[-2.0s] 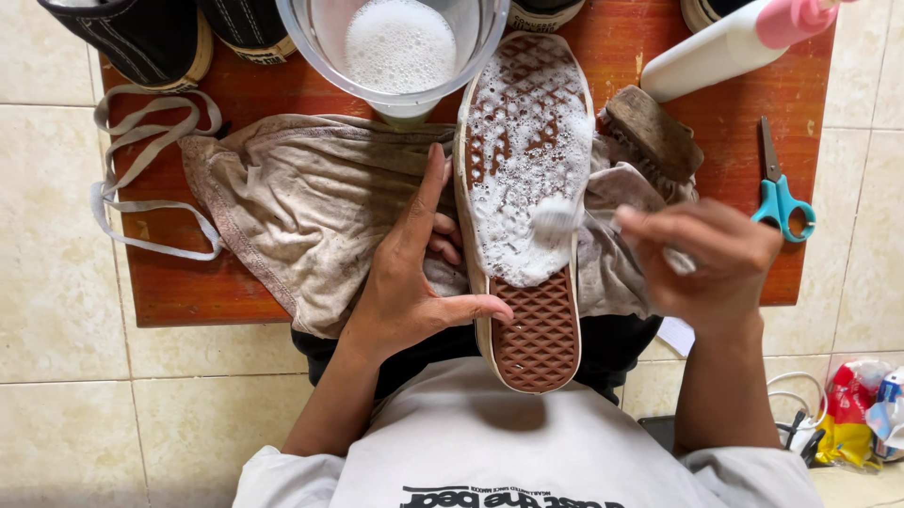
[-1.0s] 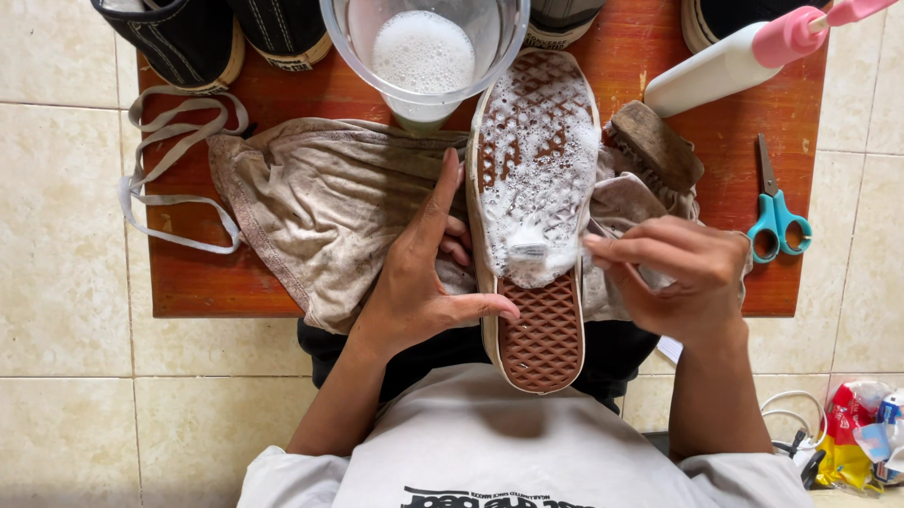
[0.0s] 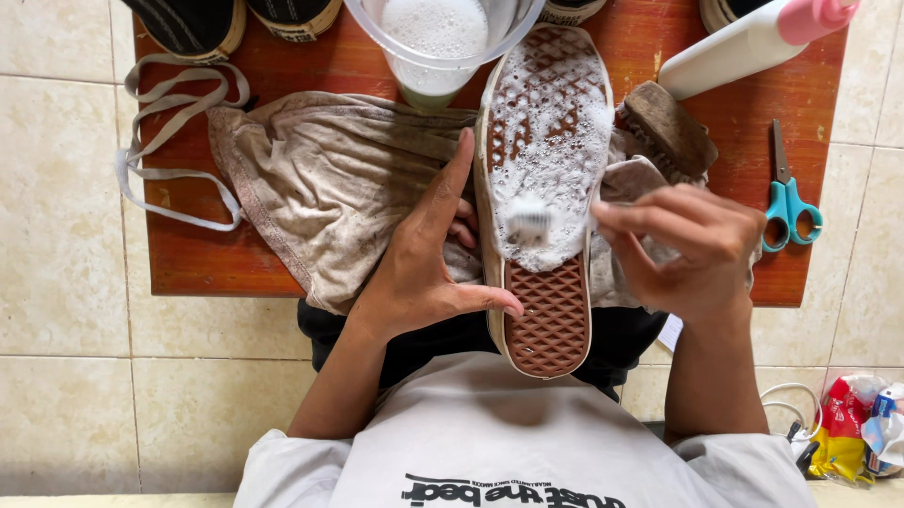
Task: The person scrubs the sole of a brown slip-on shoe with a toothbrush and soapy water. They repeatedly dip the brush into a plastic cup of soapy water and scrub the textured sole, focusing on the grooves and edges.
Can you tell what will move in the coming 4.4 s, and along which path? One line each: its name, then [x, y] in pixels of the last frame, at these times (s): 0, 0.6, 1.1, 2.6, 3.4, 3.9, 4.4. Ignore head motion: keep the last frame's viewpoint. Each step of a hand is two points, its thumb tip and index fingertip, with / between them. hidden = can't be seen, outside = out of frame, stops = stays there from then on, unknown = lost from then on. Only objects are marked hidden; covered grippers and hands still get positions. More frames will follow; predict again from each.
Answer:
sneaker with brown waffle sole: [545, 198] [545, 201] [545, 197] [504, 200] stops
clear plastic toothbrush: [596, 223] [604, 218] [597, 215] [547, 38] [523, 103] [538, 145] [545, 143]
clear plastic cup of soapy water: [439, 34] [439, 34] [439, 34] outside [493, 111] stops
left hand: [522, 321]/[462, 144] [523, 320]/[461, 144] [524, 319]/[460, 145] [489, 75]/outside [500, 150]/[405, 59] [507, 155]/[420, 65] [502, 151]/[416, 58]
right hand: [602, 211]/[595, 216] [605, 210]/[604, 208] [598, 208]/[595, 208] [568, 76]/[580, 15] [508, 101]/[555, 85] [511, 155]/[555, 146] [529, 162]/[584, 152]

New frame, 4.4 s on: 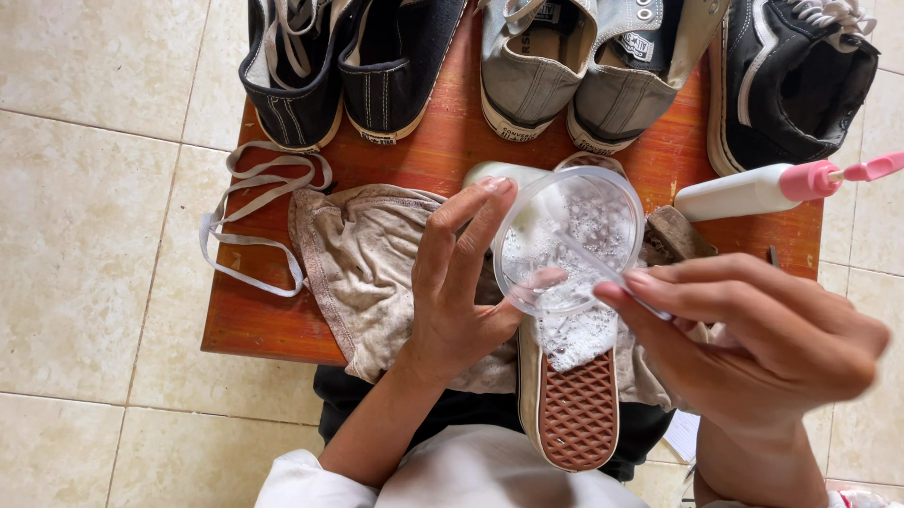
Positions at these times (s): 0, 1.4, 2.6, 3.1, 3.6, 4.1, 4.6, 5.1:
sneaker with brown waffle sole: [576, 316] [594, 314] [589, 315] [593, 313] [604, 309] [598, 319] [623, 310] [663, 250]
clear plastic toothbrush: [607, 272] [679, 354] [641, 336] [635, 374] [633, 362] [618, 359] [639, 379] [676, 317]
clear plastic cup of soapy water: [558, 237] [516, 137] stops
left hand: [560, 266]/[506, 193] [557, 421]/[494, 284] [556, 442]/[501, 269] [564, 431]/[489, 280] [568, 405]/[483, 263] [556, 420]/[483, 276] [564, 438]/[497, 294] [595, 372]/[525, 212]
right hand: [591, 284]/[643, 286] [754, 358]/[756, 343] [687, 332]/[703, 336] [659, 372]/[652, 369] [653, 365]/[641, 354] [640, 374]/[628, 360] [659, 394]/[648, 374] [698, 344]/[689, 323]

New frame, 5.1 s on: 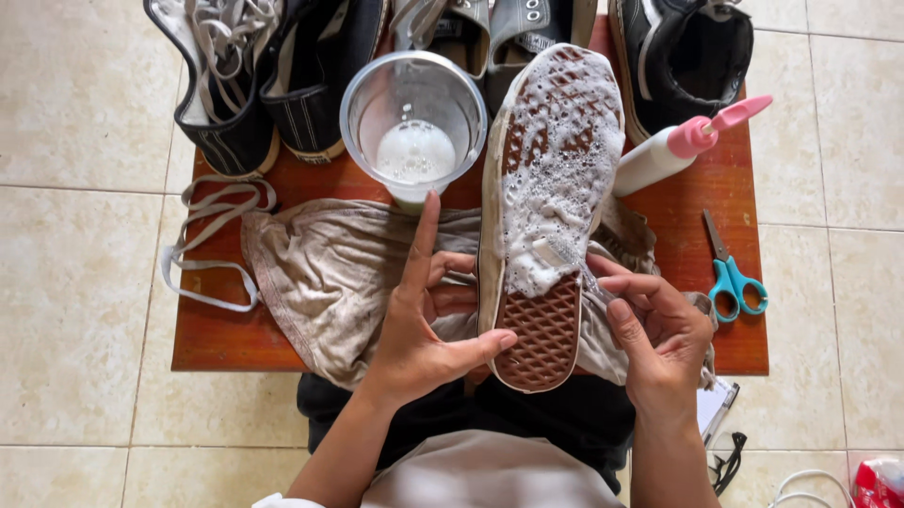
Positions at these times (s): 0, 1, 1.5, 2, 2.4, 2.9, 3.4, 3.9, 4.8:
clear plastic toothbrush: [590, 279] [587, 270] [595, 269] [594, 267] [591, 276] [612, 289] [581, 313] [608, 253] [577, 302]
left hand: [513, 336]/[426, 199] [542, 390]/[443, 257] [547, 396]/[447, 269] [551, 389]/[462, 274] [549, 421]/[445, 248] [556, 414]/[459, 246] [552, 412]/[453, 248] [548, 413]/[461, 250] [550, 414]/[466, 247]
right hand: [611, 300]/[603, 283] [606, 299]/[600, 281] [605, 306]/[603, 287] [604, 302]/[600, 283] [602, 302]/[598, 283] [638, 299]/[633, 289] [612, 306]/[592, 307] [642, 255]/[621, 244] [604, 298]/[586, 295]

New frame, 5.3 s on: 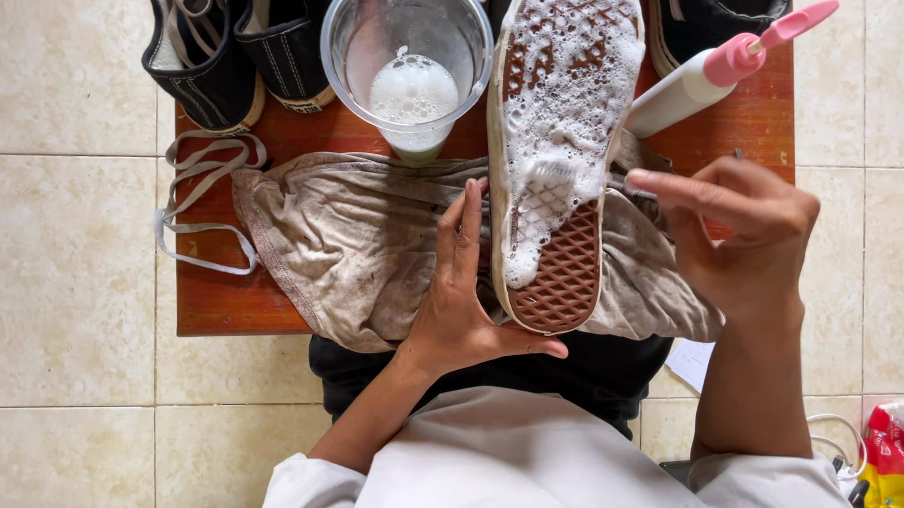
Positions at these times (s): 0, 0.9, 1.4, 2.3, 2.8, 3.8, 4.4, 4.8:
clear plastic toothbrush: [624, 186] [599, 252] [661, 196] [627, 267] [675, 196] [665, 201] [663, 215] [666, 212]
right hand: [663, 184]/[645, 175] [642, 246]/[615, 243] [702, 202]/[680, 189] [663, 258]/[640, 258] [716, 201]/[695, 185] [700, 203]/[688, 189] [701, 223]/[681, 206] [702, 218]/[687, 201]

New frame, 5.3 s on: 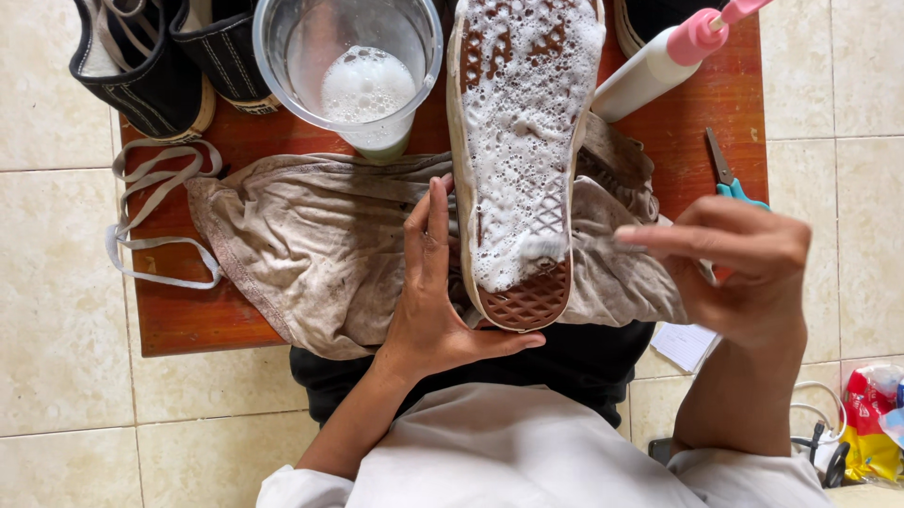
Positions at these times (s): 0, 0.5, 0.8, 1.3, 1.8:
clear plastic toothbrush: [616, 244] [639, 193] [641, 189] [610, 255] [637, 195]
right hand: [653, 238]/[630, 230] [671, 195]/[665, 180] [695, 194]/[661, 180] [648, 243]/[621, 242] [670, 193]/[658, 180]

